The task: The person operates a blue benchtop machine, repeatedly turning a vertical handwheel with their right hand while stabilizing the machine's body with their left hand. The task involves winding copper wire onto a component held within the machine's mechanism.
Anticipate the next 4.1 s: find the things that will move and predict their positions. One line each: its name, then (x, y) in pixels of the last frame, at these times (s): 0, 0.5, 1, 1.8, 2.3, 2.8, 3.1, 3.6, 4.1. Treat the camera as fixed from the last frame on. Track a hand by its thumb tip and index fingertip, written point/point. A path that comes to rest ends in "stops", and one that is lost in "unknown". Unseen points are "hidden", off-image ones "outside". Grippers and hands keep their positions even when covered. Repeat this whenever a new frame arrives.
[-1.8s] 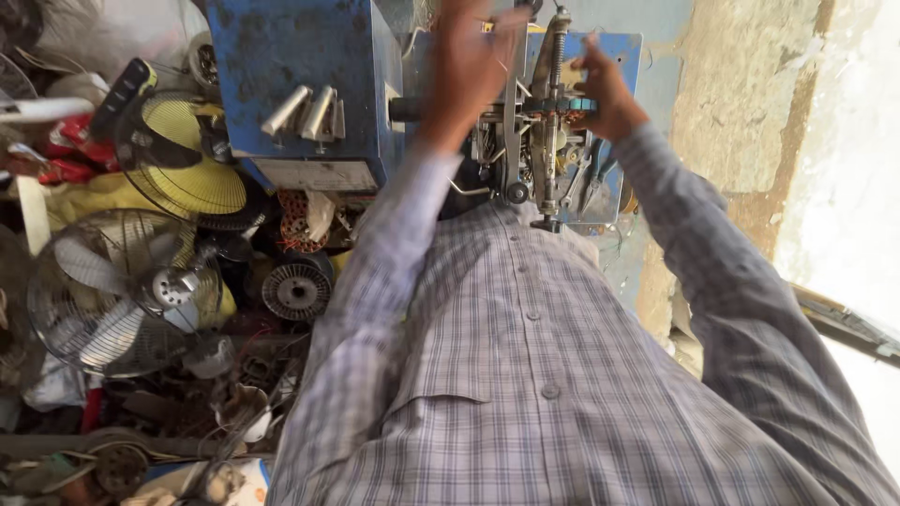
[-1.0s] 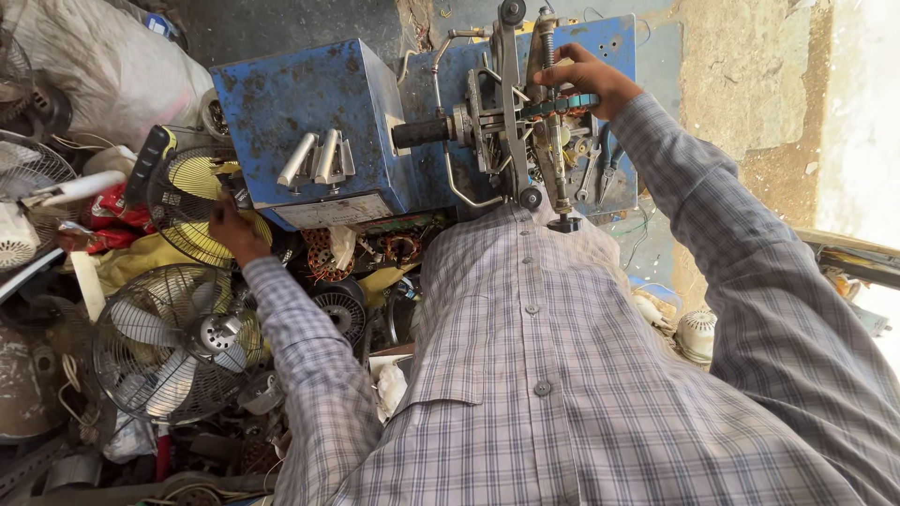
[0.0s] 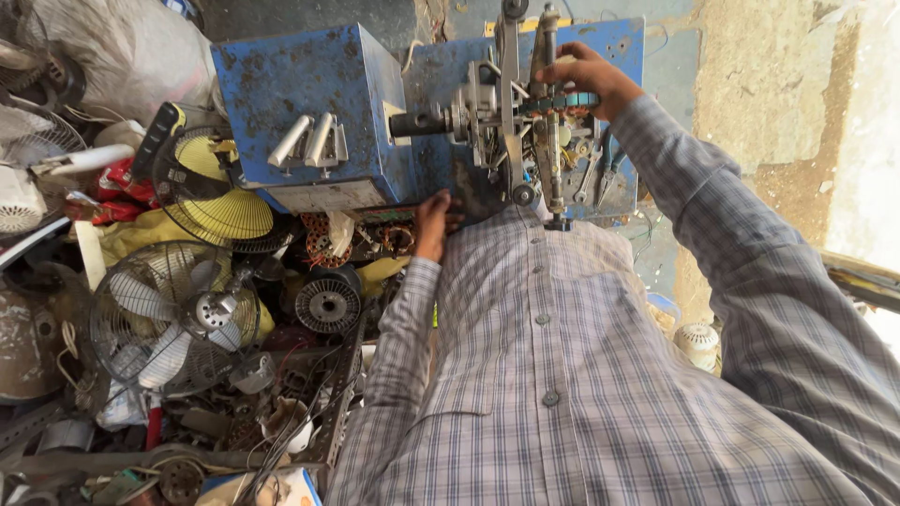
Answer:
left hand: (446, 198)/(448, 192) (446, 200)/(442, 203) (444, 196)/(436, 200) (430, 207)/(423, 210) (424, 204)/(418, 207) (414, 203)/(407, 206) (395, 202)/(391, 206) (263, 219)/(259, 220) (247, 161)/(249, 153)
right hand: (544, 84)/(552, 60) (545, 81)/(551, 56) (539, 83)/(560, 69) (539, 87)/(557, 74) (540, 88)/(560, 74) (543, 88)/(563, 74) (545, 89)/(564, 68) (546, 87)/(566, 71) (542, 86)/(558, 74)

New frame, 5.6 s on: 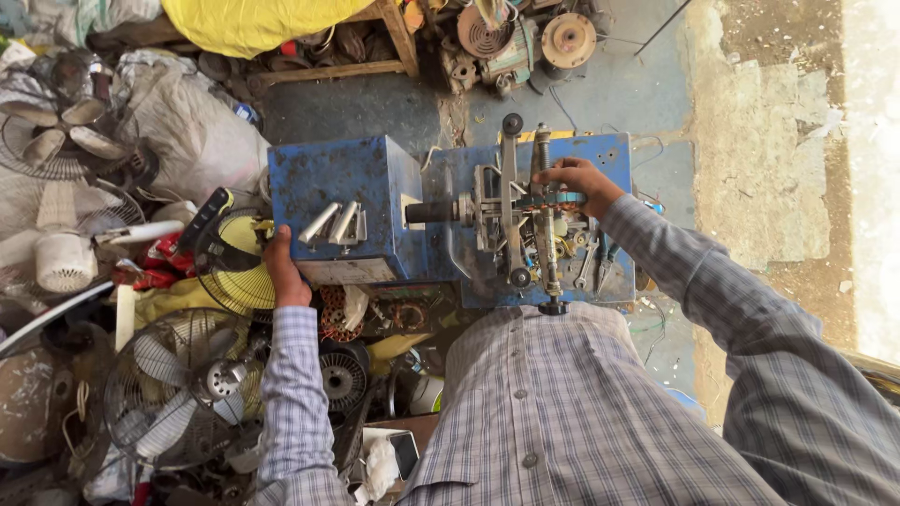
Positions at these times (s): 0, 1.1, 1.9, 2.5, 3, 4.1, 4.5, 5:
right hand: (540, 179)/(548, 175) (541, 186)/(548, 159) stops

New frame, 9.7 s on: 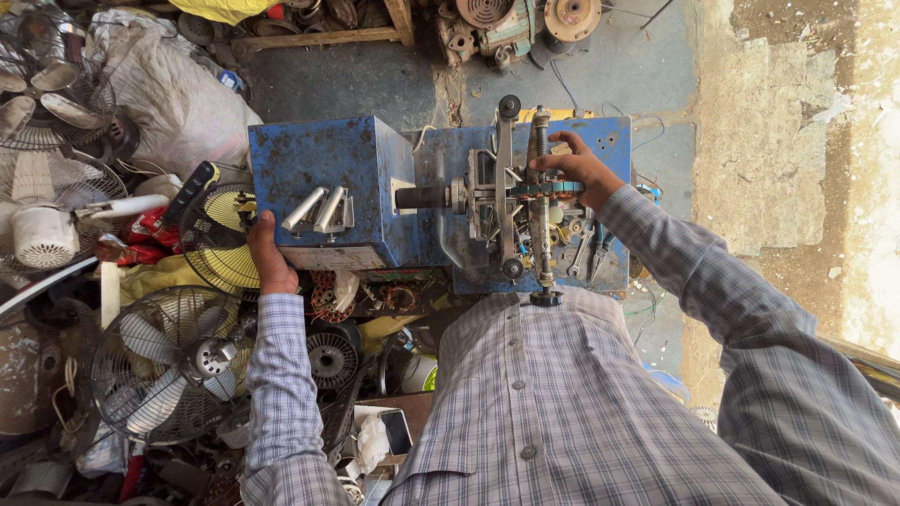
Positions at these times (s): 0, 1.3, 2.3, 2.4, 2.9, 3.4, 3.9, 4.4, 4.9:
teal stator with copper windings: (548, 188) (550, 188) (551, 186) (551, 186) (550, 192) (567, 185) (562, 184) (547, 178) (552, 175)
metal clamp shaft with spring and black knob: (543, 214) (544, 213) (544, 211) (544, 211) (541, 215) (564, 208) (562, 209) (547, 205) (547, 205)
left hand: (266, 215)/(278, 228) (267, 214)/(276, 225) (266, 214)/(277, 210) (265, 214)/(279, 214) (267, 215)/(271, 211) (426, 218)/(424, 208) (513, 174)/(510, 180) (528, 152)/(524, 156) (528, 157)/(527, 162)
right hand: (536, 169)/(549, 138) (537, 167)/(548, 142) (538, 165)/(547, 140) (538, 165)/(547, 140) (577, 152)/(595, 143) (541, 204)/(572, 170) (572, 188)/(581, 173) (578, 186)/(585, 163) (552, 197)/(551, 196)

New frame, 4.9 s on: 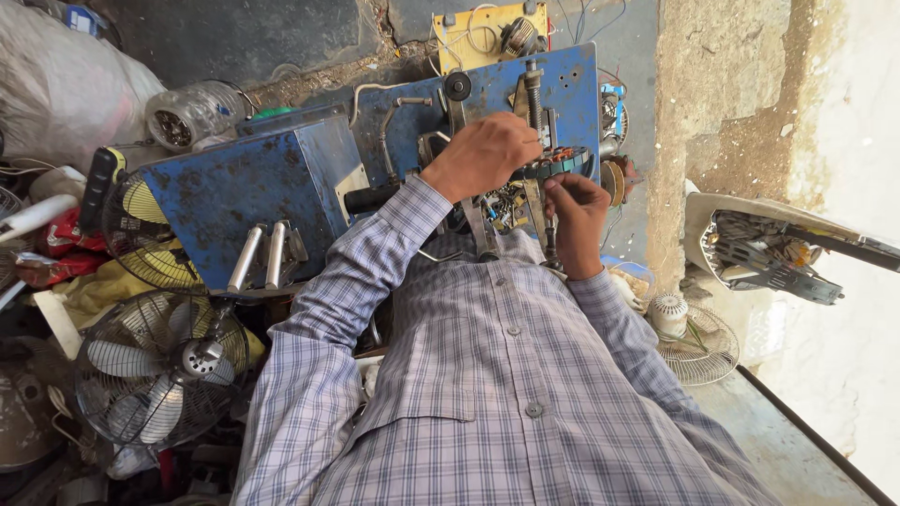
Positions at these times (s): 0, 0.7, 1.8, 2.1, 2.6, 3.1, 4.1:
left hand: (523, 152)/(522, 156) (532, 164)/(519, 158) (530, 163)/(523, 155) (533, 159)/(527, 152) (540, 161)/(528, 154) (537, 165)/(525, 162) (536, 168)/(531, 159)

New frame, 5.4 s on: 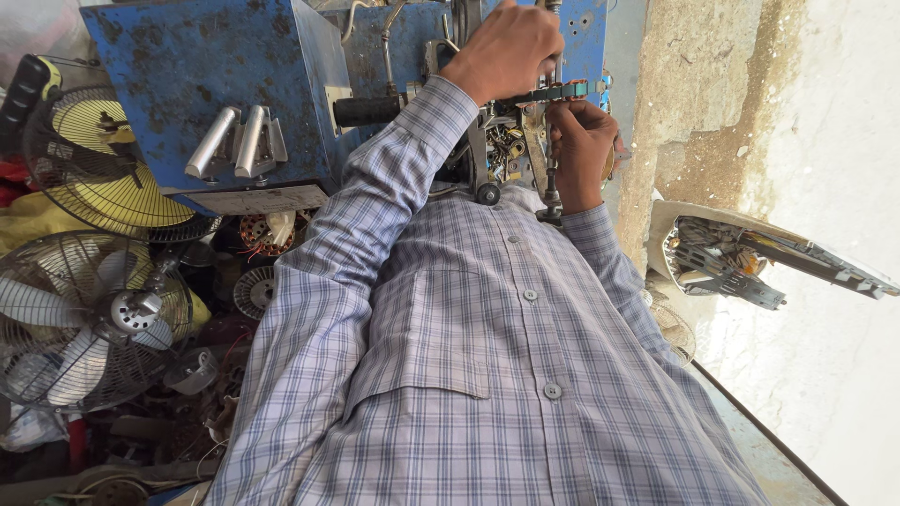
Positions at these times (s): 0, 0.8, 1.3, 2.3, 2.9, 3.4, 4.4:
teal stator with copper windings: (551, 93) (560, 95) (559, 88) (550, 93) (577, 86) (576, 82) (565, 82)
left hand: (551, 66)/(542, 60) (529, 32)/(519, 38) (522, 11)/(518, 14) (527, 137)/(521, 132) (526, 104)/(521, 107) (579, 51)/(563, 47) outside
right hand: (555, 108)/(553, 113) (612, 83)/(578, 80) (606, 73)/(587, 74) (555, 71)/(556, 80) (549, 122)/(559, 112) (571, 103)/(566, 100) (570, 81)/(586, 62)

